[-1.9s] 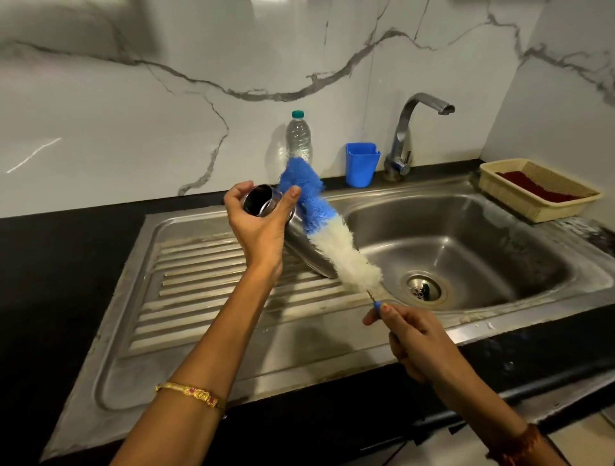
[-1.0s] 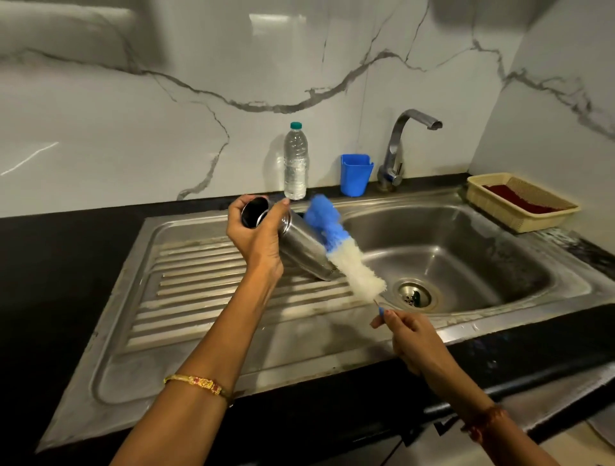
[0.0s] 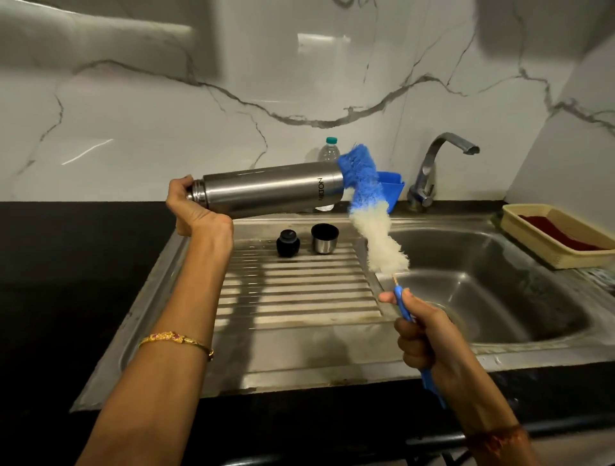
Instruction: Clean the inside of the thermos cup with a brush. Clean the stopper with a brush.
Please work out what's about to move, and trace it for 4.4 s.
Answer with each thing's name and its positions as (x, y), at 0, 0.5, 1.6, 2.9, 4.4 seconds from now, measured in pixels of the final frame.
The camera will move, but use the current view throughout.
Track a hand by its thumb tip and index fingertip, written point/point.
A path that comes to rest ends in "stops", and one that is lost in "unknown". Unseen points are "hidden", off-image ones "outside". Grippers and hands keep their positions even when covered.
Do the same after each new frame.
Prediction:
stainless steel thermos body: (267, 189) (285, 197) (219, 208) (209, 202) (242, 200)
blue and white bottle brush: (381, 244) (377, 235) (256, 187) (242, 190) (411, 220)
black thermos stopper: (287, 243) (287, 243) (287, 243) (287, 243) (366, 177)
left hand: (199, 172)/(201, 181) (223, 169)/(220, 172) (230, 144)/(211, 138) (223, 165)/(190, 134) (363, 184)/(362, 174)
right hand: (399, 288)/(376, 299) (391, 275)/(371, 284) (253, 232)/(259, 221) (247, 217)/(242, 223) (431, 248)/(427, 261)

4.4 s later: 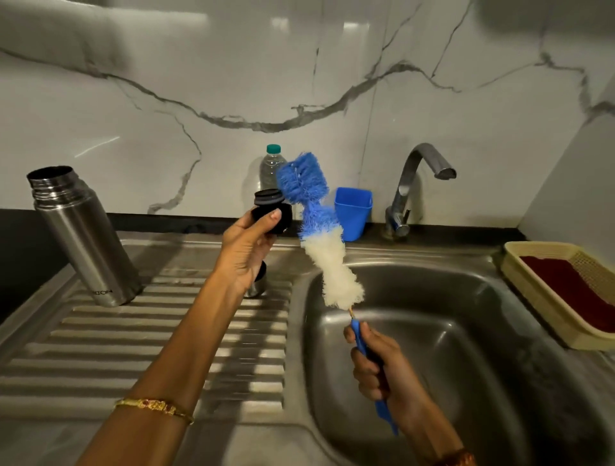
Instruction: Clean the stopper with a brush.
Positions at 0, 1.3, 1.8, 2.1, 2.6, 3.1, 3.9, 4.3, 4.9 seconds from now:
blue and white bottle brush: (336, 277) (354, 248) (362, 267) (364, 257) (371, 254) (376, 254) (363, 276) (374, 268) (404, 236)
black thermos stopper: (272, 211) (296, 201) (289, 195) (294, 192) (306, 195) (304, 189) (294, 170) (301, 160) (342, 184)
left hand: (277, 218)/(275, 204) (307, 192)/(297, 183) (305, 211)/(289, 170) (312, 214)/(297, 169) (322, 221)/(314, 167) (322, 211)/(310, 161) (286, 164)/(290, 160) (292, 151)/(302, 152) (328, 176)/(335, 160)
right hand: (358, 323)/(348, 343) (383, 293)/(358, 311) (396, 312)/(372, 330) (399, 301)/(373, 318) (401, 302)/(373, 315) (407, 303)/(379, 316) (389, 328)/(361, 343) (401, 331)/(365, 347) (425, 298)/(396, 303)

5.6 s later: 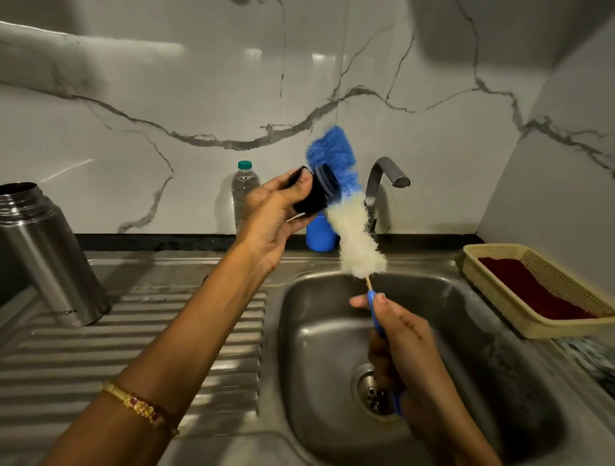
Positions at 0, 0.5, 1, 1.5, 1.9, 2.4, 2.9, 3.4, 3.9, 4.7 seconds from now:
blue and white bottle brush: (357, 244) (344, 254) (360, 264) (360, 245) (358, 249) (350, 252) (365, 243) (351, 249) (350, 255) (358, 249)
black thermos stopper: (314, 189) (286, 177) (293, 183) (303, 176) (300, 169) (278, 178) (305, 199) (292, 181) (297, 187) (300, 196)
left hand: (309, 178)/(309, 172) (278, 163)/(284, 170) (291, 172)/(290, 174) (301, 168)/(297, 157) (297, 159)/(296, 159) (280, 166)/(270, 159) (325, 214)/(314, 165) (274, 168)/(292, 171) (301, 187)/(291, 163) (298, 191)/(290, 178)
right hand: (373, 294)/(346, 305) (367, 309)/(340, 322) (382, 315)/(352, 329) (387, 299)/(357, 309) (377, 304)/(349, 318) (375, 302)/(348, 320) (387, 297)/(360, 310) (373, 302)/(346, 318) (374, 308)/(346, 323) (385, 299)/(363, 311)

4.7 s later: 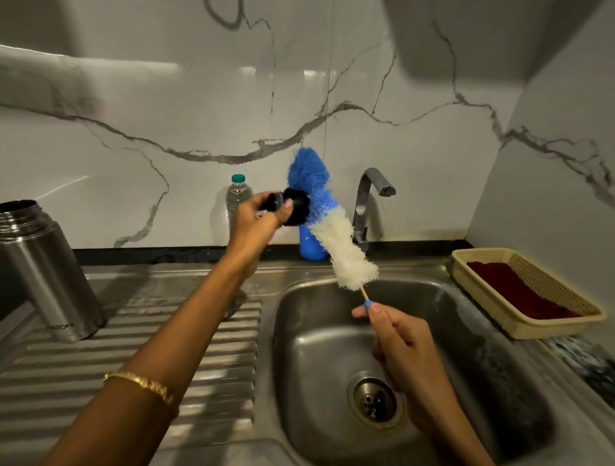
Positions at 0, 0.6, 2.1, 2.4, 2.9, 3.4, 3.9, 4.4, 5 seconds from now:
blue and white bottle brush: (345, 255) (347, 273) (333, 260) (330, 263) (332, 252) (306, 273) (337, 269) (332, 257) (337, 240)
black thermos stopper: (290, 207) (270, 189) (294, 193) (277, 191) (280, 193) (283, 197) (276, 207) (281, 209) (279, 199)
left hand: (288, 202)/(281, 190) (270, 188)/(261, 181) (287, 200)/(288, 199) (272, 195)/(277, 196) (273, 199)/(275, 198) (264, 213)/(264, 207) (281, 210)/(265, 187) (290, 226)/(282, 189) (276, 210)/(264, 184)
right hand: (372, 302)/(350, 314) (377, 323)/(351, 340) (355, 311)/(329, 316) (353, 315)/(325, 321) (356, 304)/(330, 311) (337, 319)/(317, 333) (362, 315)/(340, 327) (360, 302)/(338, 316) (369, 286)/(344, 301)

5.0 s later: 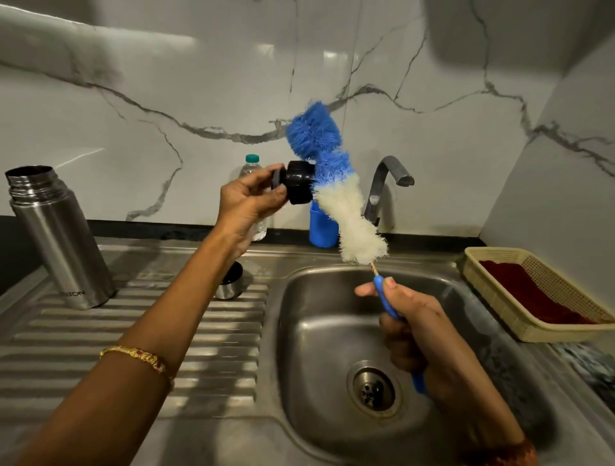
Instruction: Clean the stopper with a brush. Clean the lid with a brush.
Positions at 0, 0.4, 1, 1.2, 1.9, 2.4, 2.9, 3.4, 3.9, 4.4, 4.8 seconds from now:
blue and white bottle brush: (353, 227) (338, 254) (326, 260) (295, 267) (229, 270) (227, 282) (268, 293) (308, 259) (334, 280) (350, 261) (352, 280)
black thermos stopper: (295, 182) (268, 160) (256, 211) (203, 247) (155, 283) (159, 281) (153, 283) stops
steel cup-shaped thermos lid: (230, 282) (230, 282) (230, 282) (230, 282) (230, 282) (230, 282) (235, 279) (237, 215) (283, 209) (292, 200) (311, 200)
left hand: (291, 193)/(280, 166) (265, 176)/(269, 173) (254, 209)/(240, 206) (218, 251)/(200, 230) (165, 280)/(149, 270) (171, 283)/(144, 257) (239, 295)/(221, 258) (235, 224)/(226, 192) (303, 192)/(294, 185) (303, 178)/(294, 187) (333, 182)/(316, 184)
right hand: (382, 276)/(355, 289) (360, 303)/(330, 319) (346, 308)/(323, 322) (318, 306)/(298, 317) (246, 307)/(232, 316) (238, 328)/(231, 325) (281, 342)/(266, 357) (329, 323)/(337, 311) (361, 326)/(356, 327) (390, 303)/(396, 321) (387, 328)/(385, 350)

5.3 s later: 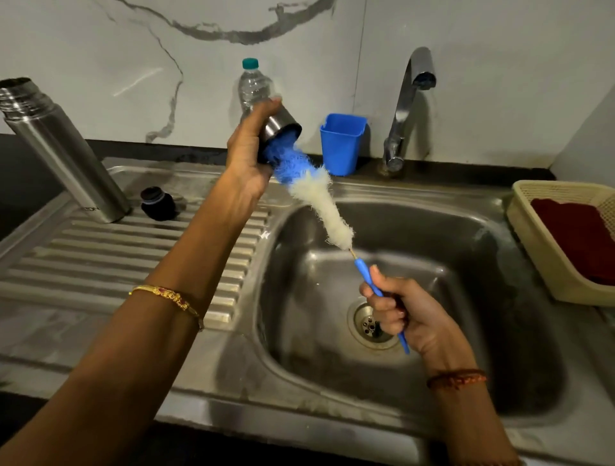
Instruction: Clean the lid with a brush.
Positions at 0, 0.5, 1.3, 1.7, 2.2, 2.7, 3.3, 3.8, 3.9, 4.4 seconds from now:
blue and white bottle brush: (328, 211) (322, 216) (325, 225) (328, 228) (317, 232) (297, 232) (317, 237) (352, 215) (349, 217) (337, 210)
steel cup-shaped thermos lid: (277, 130) (262, 134) (268, 142) (262, 158) (261, 140) (246, 148) (269, 158) (219, 128) (236, 137) (269, 135)
left hand: (282, 107)/(278, 112) (260, 99)/(266, 107) (269, 119)/(267, 130) (259, 136)/(259, 144) (263, 116)/(263, 117) (241, 119)/(257, 133) (285, 136)/(278, 142) (204, 95)/(221, 111) (228, 108)/(242, 121) (262, 121)/(273, 133)
right hand: (366, 269)/(367, 292) (365, 262)/(367, 295) (364, 263)/(368, 293) (373, 259)/(368, 294) (343, 269)/(358, 306) (328, 275)/(335, 306) (352, 268)/(347, 299) (369, 258)/(352, 279) (359, 265)/(343, 271) (355, 261)/(334, 270)

